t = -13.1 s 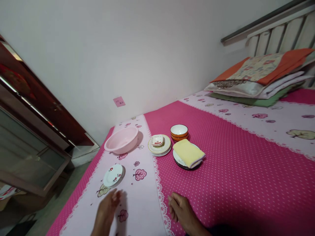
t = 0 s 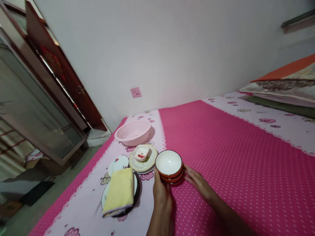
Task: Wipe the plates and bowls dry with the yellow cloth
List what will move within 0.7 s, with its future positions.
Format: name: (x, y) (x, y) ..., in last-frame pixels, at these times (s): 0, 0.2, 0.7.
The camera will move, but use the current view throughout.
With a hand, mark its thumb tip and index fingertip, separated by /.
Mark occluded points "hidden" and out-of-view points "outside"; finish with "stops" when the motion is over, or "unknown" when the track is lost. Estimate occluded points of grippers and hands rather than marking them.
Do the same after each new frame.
orange bowl with white interior: (169, 164) (154, 172) (142, 180)
stack of two orange bowls: (171, 179) (158, 188) (148, 195)
left hand: (157, 167)/(162, 162) (143, 178)/(147, 171) (138, 188)/(141, 182)
right hand: (189, 167)/(181, 161) (175, 175)/(168, 167) (163, 174)/(157, 168)

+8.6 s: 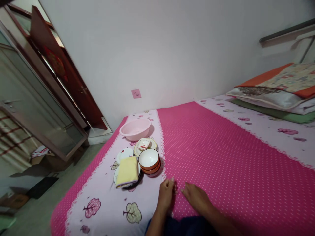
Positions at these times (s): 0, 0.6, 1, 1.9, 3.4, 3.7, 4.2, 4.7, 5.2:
folded yellow cloth: (127, 171) (127, 171) (128, 171) outside (179, 170) (177, 171) (176, 171) (187, 163) (198, 163)
orange bowl with white interior: (149, 159) (149, 159) (149, 159) (149, 159) (149, 159) (148, 159) (148, 159) (171, 154) (185, 157)
left hand: (171, 178)/(172, 189) (121, 175)/(116, 178) (121, 170)/(118, 174) outside (142, 181)/(143, 185) (141, 157)/(138, 161) (144, 159)/(142, 161) (164, 153)/(165, 157) (178, 154)/(180, 152)

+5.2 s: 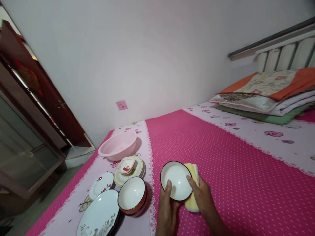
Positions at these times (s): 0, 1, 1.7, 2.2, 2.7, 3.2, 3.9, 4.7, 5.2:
folded yellow cloth: (193, 188) (198, 183) (174, 195) (177, 177) (173, 205) (170, 193) (171, 201) (161, 196) (163, 197)
orange bowl with white interior: (177, 181) (162, 179) (162, 179) (159, 177) (161, 178) (159, 174) (158, 178) (156, 179) (156, 180)
left hand: (166, 179)/(170, 173) (147, 180)/(152, 170) (157, 182)/(158, 172) (153, 178)/(156, 168) (155, 183)/(156, 171) (153, 178)/(156, 169) (151, 179)/(153, 169) (146, 180)/(152, 173) (146, 181)/(151, 172)
right hand: (186, 174)/(187, 173) (201, 172)/(202, 171) (166, 179)/(164, 180) (170, 196)/(162, 192) (161, 187)/(159, 177) (162, 191)/(160, 182) (159, 192)/(157, 180) (160, 200)/(153, 189) (157, 200)/(154, 189)

